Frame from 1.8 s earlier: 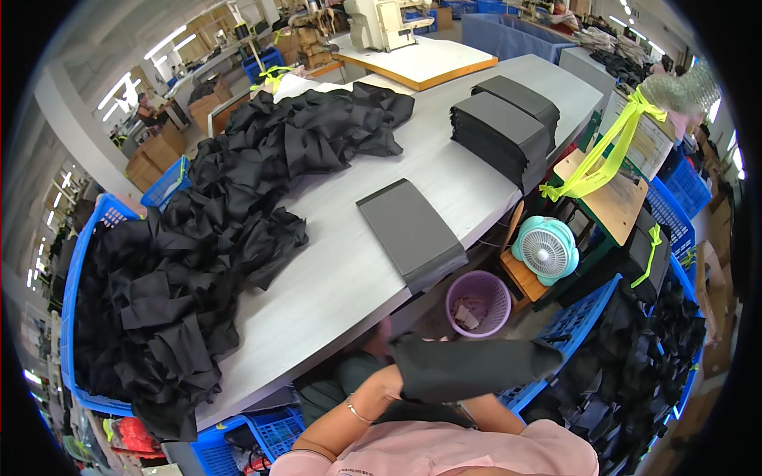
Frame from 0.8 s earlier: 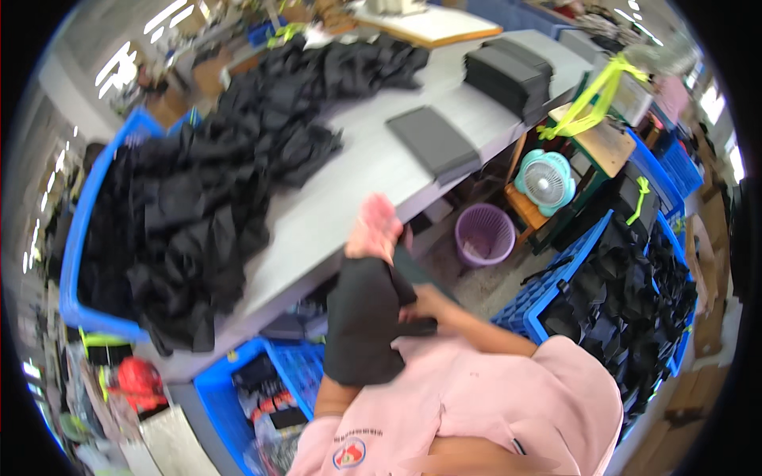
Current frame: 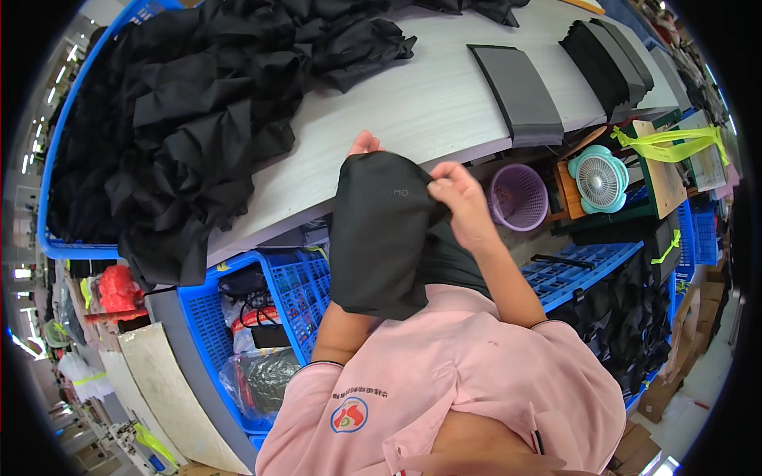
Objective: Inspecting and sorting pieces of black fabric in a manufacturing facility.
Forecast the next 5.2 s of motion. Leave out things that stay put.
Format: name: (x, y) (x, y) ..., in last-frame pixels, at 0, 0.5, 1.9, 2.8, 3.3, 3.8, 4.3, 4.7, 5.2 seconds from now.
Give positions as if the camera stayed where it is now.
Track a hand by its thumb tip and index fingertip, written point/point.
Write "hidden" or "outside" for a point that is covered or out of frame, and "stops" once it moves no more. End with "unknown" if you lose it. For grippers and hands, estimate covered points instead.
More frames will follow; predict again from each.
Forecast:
black fabric sleeve with strap loop: (381, 233) (381, 214) (386, 206) (390, 221) (401, 126) (401, 120) (404, 123) (402, 105) (405, 103)
left hand: (372, 162)/(367, 143) (411, 214)/(402, 178) (419, 208)/(410, 171) (406, 226)/(402, 198) (395, 189)/(397, 175) (391, 164)/(399, 152) (405, 180)/(395, 170) (357, 138)/(353, 126) (364, 154)/(353, 128)
right hand: (430, 186)/(429, 175) (417, 198)/(449, 153) (459, 165)/(468, 138) (442, 191)/(442, 187) (462, 87)/(466, 70) (417, 167)/(420, 151) (427, 148)/(427, 151) (457, 124)/(459, 118) (451, 136)/(460, 112)

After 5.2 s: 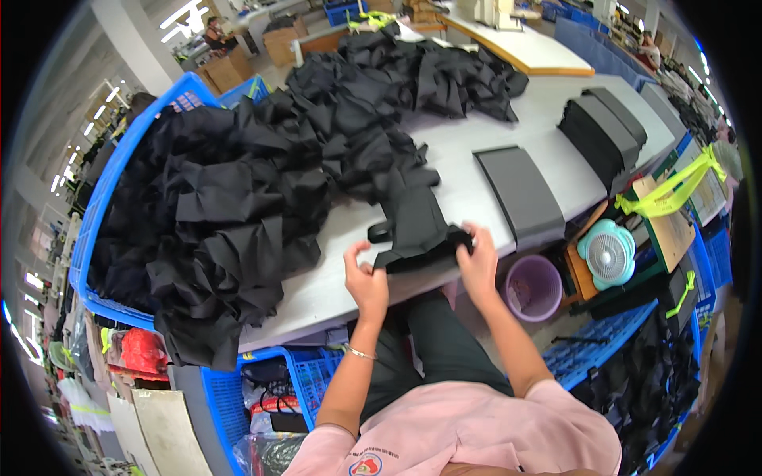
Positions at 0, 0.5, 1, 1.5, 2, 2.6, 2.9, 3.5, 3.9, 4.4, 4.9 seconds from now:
black fabric sleeve with strap loop: (416, 221) (413, 230) (413, 230) (413, 230) (413, 230) (413, 230) (413, 230) (413, 230) (413, 230) (410, 224) (400, 243)
gray foam insert sheet: (523, 194) (522, 190) (522, 172) (432, 296) (429, 328) (439, 340) (441, 327) (432, 353) (428, 342) (448, 325) (448, 294)
left hand: (380, 269)/(370, 246) (350, 441)/(337, 432) outside (423, 325)/(453, 295) (433, 321)/(436, 303) (400, 341)/(387, 337) (377, 328)/(370, 321) (383, 344)/(382, 340) (438, 351)/(428, 320) (401, 280)/(408, 253) (427, 305)/(442, 296)
right hand: (458, 248)/(465, 224) (511, 207)/(525, 194) (531, 194)/(534, 200) (458, 349)/(457, 346) (453, 344)/(461, 328) (500, 344)/(496, 327) (501, 341)/(497, 326) (493, 353)/(486, 339) (461, 368)/(457, 339) (468, 339)/(467, 308) (451, 320)/(446, 307)

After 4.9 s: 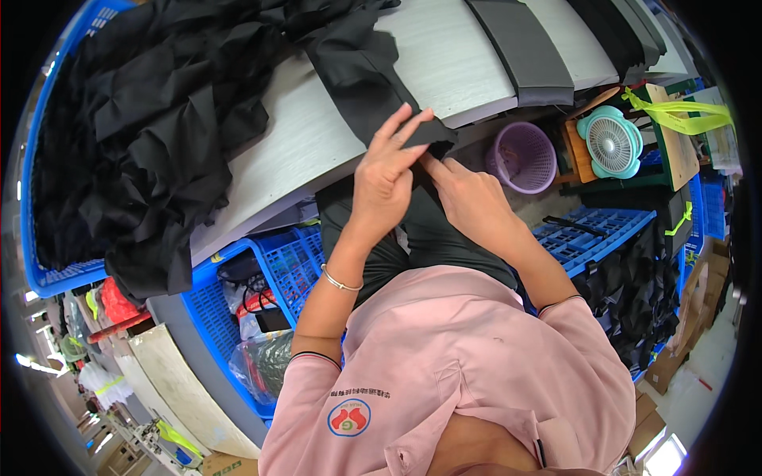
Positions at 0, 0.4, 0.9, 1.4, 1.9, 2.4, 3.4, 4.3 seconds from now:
black fabric sleeve with strap loop: (369, 89) (432, 114) (437, 111) (424, 117) (442, 91) (436, 87) (427, 105) (430, 200)
left hand: (410, 166)/(430, 153) (415, 219)/(394, 165) (424, 186)/(416, 141) (425, 198)/(411, 147) (405, 182)/(387, 146) (403, 173)/(411, 162) (411, 204)/(406, 200) (390, 193)/(408, 172)
right hand: (441, 186)/(433, 169) (453, 129)/(439, 117) (457, 123)/(443, 113) (453, 131)/(426, 119) (444, 128)/(439, 112) (421, 164)/(421, 140) (415, 187)/(423, 181) (471, 178)/(457, 166)

